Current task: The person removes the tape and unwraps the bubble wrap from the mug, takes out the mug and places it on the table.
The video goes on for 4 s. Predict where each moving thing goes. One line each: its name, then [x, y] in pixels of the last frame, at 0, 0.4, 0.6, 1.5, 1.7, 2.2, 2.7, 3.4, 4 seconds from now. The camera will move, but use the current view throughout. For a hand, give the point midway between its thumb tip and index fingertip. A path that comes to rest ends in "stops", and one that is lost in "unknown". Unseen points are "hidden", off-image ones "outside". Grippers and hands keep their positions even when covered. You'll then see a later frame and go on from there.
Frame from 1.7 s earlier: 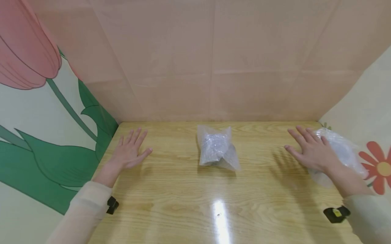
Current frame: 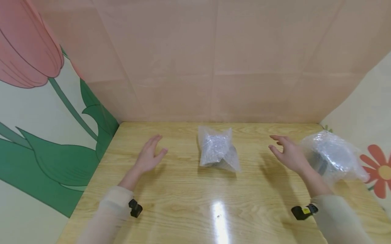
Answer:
left hand: [171, 143] [178, 145] [182, 146] [198, 146] [201, 145] [204, 145] [209, 144] stops
right hand: [278, 141] [270, 140] [267, 140] [250, 143] [246, 144] [242, 145] [239, 145] [237, 146] [236, 149]

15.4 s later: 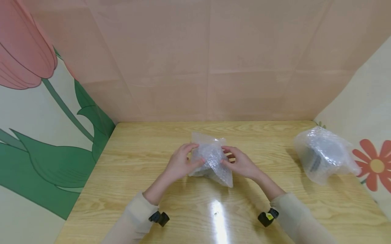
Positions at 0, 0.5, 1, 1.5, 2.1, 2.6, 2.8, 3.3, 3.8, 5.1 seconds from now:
bubble wrap sheet: [211, 159] [210, 159] [208, 159] [204, 159] [201, 158] [200, 158] stops
left hand: [209, 153] [208, 154] [197, 151] [184, 150] [171, 150] [162, 148] [160, 150] [156, 155] [151, 157] [145, 151]

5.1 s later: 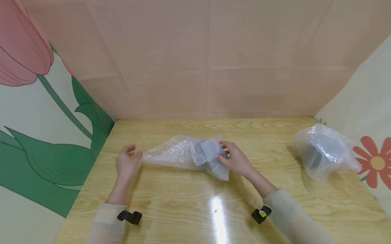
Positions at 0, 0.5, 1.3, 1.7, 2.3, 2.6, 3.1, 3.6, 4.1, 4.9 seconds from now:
left hand: [144, 149] [153, 141] [179, 141] [190, 143] [204, 145] [208, 145] [207, 148] stops

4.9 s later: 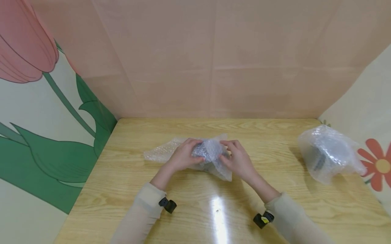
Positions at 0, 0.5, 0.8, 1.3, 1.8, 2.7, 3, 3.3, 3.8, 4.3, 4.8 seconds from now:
bubble wrap sheet: [204, 153] [204, 153] [205, 154] [204, 153] [204, 153] [206, 154] [208, 154] [210, 154] [213, 154] [216, 153] [217, 154]
right hand: [227, 150] [223, 153] [221, 155] [221, 156] [224, 155] [237, 150] [244, 148] [254, 147] [266, 148] [274, 151] [279, 158]

